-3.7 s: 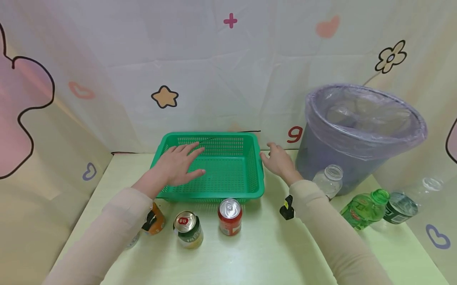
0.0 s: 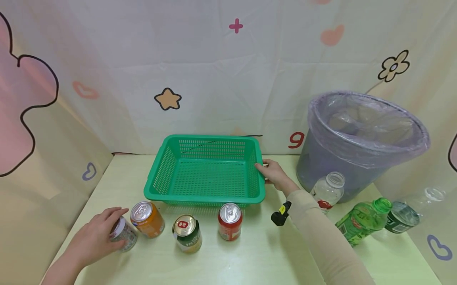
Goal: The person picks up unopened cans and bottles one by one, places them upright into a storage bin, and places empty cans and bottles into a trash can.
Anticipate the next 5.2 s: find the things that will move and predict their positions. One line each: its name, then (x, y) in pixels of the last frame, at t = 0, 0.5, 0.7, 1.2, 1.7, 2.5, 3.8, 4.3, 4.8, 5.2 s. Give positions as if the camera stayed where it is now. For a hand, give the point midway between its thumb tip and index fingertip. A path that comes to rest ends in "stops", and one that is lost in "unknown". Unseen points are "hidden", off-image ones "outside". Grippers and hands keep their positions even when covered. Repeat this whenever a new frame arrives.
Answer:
silver can: (124, 234) (124, 235) (124, 235) (124, 236) (124, 236) (124, 236) (121, 225) (118, 215) (115, 206) (117, 198)
left hand: (136, 220) (135, 222) (135, 222) (134, 224) (134, 224) (134, 223) (129, 214) (127, 204) (126, 195) (128, 187)

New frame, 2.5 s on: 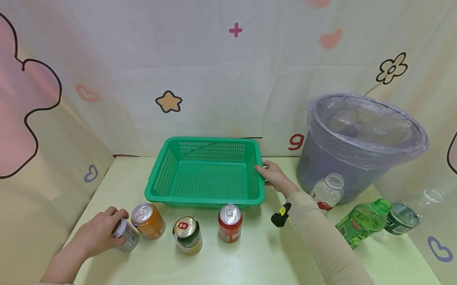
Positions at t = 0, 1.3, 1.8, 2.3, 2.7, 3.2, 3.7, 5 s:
silver can: (126, 236) (121, 226) (118, 216) (115, 207) (117, 198) (121, 190) (130, 181) (162, 175)
left hand: (135, 224) (130, 215) (128, 206) (127, 197) (129, 189) (133, 182) (141, 175) (172, 169)

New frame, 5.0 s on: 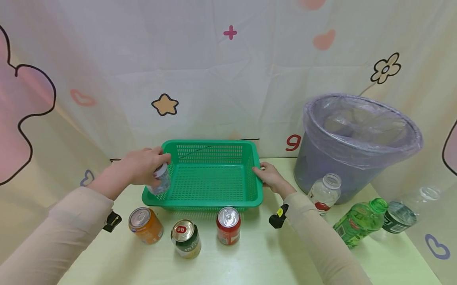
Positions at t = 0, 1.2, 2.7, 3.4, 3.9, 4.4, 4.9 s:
silver can: (159, 179) (171, 175) (175, 175) (177, 176) (178, 175) (180, 172) (180, 167)
left hand: (169, 172) (182, 168) (185, 167) (186, 169) (188, 167) (189, 164) (190, 160)

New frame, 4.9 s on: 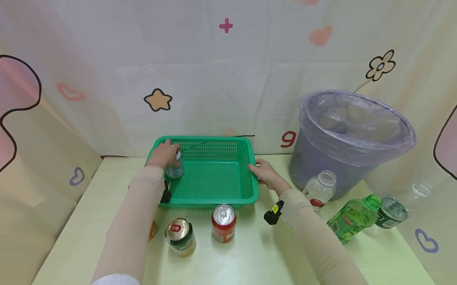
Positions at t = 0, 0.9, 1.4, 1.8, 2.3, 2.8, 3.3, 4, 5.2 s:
left hand: (184, 157) (184, 151) (185, 151) (185, 150) (184, 147) (182, 144) (179, 144) (177, 149) (170, 173)

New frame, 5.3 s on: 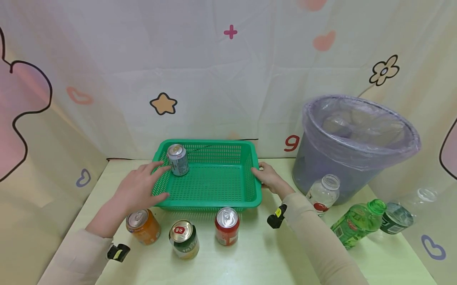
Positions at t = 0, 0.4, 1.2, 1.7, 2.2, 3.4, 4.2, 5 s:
left hand: (174, 178) (173, 189) (165, 206) (161, 213) (158, 217) (157, 221) stops

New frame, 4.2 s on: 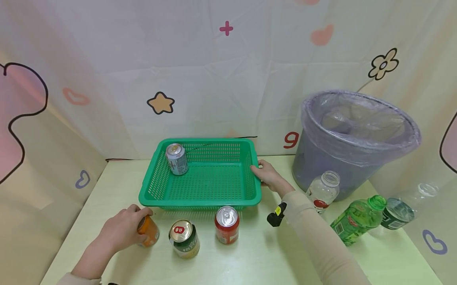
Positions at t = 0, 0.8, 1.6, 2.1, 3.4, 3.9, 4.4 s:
orange can: (147, 230) (147, 230) (147, 231) (148, 231) (145, 227) (142, 224) (137, 220)
left hand: (157, 222) (157, 222) (158, 222) (158, 222) (155, 220) (153, 218) (148, 214)

